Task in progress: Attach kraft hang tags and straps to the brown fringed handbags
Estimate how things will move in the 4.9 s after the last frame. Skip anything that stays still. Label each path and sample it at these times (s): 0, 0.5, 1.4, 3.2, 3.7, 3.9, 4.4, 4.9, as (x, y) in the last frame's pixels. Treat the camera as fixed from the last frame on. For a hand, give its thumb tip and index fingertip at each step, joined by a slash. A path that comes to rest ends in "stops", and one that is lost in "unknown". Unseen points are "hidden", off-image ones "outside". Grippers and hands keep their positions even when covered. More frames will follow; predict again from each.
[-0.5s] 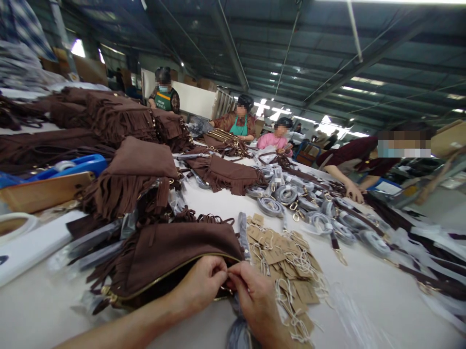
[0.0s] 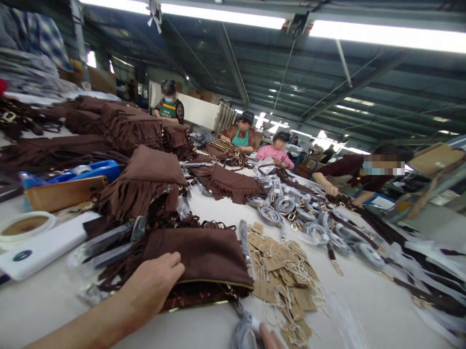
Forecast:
brown fringed handbag: (186, 260) (180, 265) (176, 256) hidden (173, 258) (175, 259) (170, 246) (163, 254)
kraft hang tag with string: hidden hidden hidden hidden hidden hidden (257, 235) (296, 217)
left hand: (169, 279)/(182, 278) (190, 279)/(186, 293) (190, 273)/(184, 288) unknown

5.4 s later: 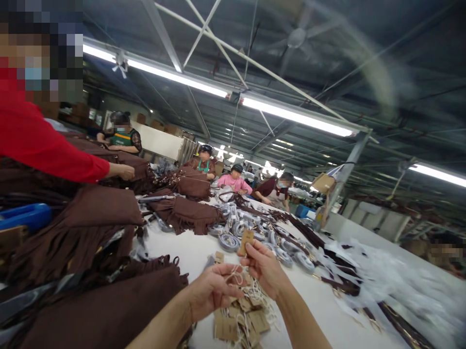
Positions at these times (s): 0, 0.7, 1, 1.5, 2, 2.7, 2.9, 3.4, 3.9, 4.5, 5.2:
brown fringed handbag: (113, 312) (113, 312) (113, 312) (122, 318) (138, 306) (135, 305) (129, 305) (125, 309) (125, 313) (123, 314) (118, 322)
kraft hang tag with string: (246, 242) (254, 273) (243, 304) outside outside outside outside outside (212, 348) (210, 330) (205, 332)
left hand: (231, 297)/(243, 272) (210, 282)/(211, 286) (215, 287)/(217, 302) (195, 309)/(196, 323) (194, 299)/(206, 307) (193, 299)/(200, 308) (197, 296)/(200, 306) (188, 296)/(202, 303) (185, 298)/(194, 302) (194, 312)/(195, 312) (193, 314)/(194, 313)
right hand: (243, 243)/(244, 245) (253, 271)/(254, 279) (242, 277)/(233, 272) (207, 331)/(204, 344) (210, 309)/(210, 322) (207, 305)/(200, 304) (206, 305)/(203, 310) (210, 307)/(209, 314) (209, 308)/(204, 318) (214, 298)/(212, 305) (207, 299)/(201, 303)

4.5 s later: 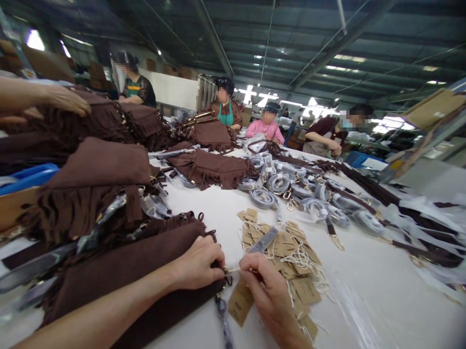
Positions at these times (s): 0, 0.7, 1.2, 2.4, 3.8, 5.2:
brown fringed handbag: (138, 279) (135, 287) (136, 286) (135, 288) stops
left hand: (222, 275)/(222, 274) (220, 277)/(221, 276) (222, 264)/(216, 278) (217, 266)/(225, 276) (220, 267)/(227, 275) (216, 260)/(221, 267)
right hand: (245, 269)/(242, 278) (236, 269)/(228, 272) (231, 267)/(225, 270) (236, 275)/(236, 292) (230, 276)/(229, 288) (230, 279)/(225, 275)

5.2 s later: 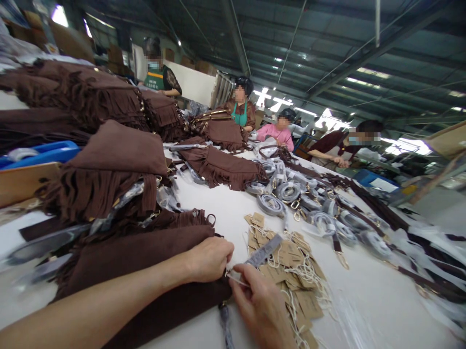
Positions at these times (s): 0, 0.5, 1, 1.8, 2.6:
left hand: (222, 259)/(227, 268) (228, 245)/(233, 249) (234, 271)/(233, 274) (234, 265)/(232, 274) (238, 262)/(237, 261)
right hand: (236, 281)/(231, 276) (237, 266)/(232, 265) (242, 260)/(240, 274) (242, 260)/(239, 272) (250, 290)/(245, 282)

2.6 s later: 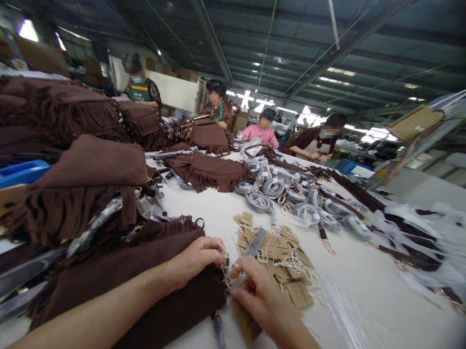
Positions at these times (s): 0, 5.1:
left hand: (223, 264)/(224, 263) outside/(131, 342)
right hand: (239, 291)/(233, 284) (255, 302)/(214, 299)

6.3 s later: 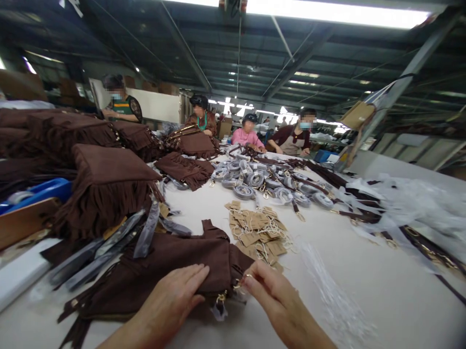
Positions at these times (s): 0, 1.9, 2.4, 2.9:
brown fringed handbag: (167, 274) (171, 270) (181, 258) (197, 254)
right hand: (247, 276)/(252, 293) (237, 296)/(222, 298) (228, 300)/(222, 295) (308, 266)/(304, 270)

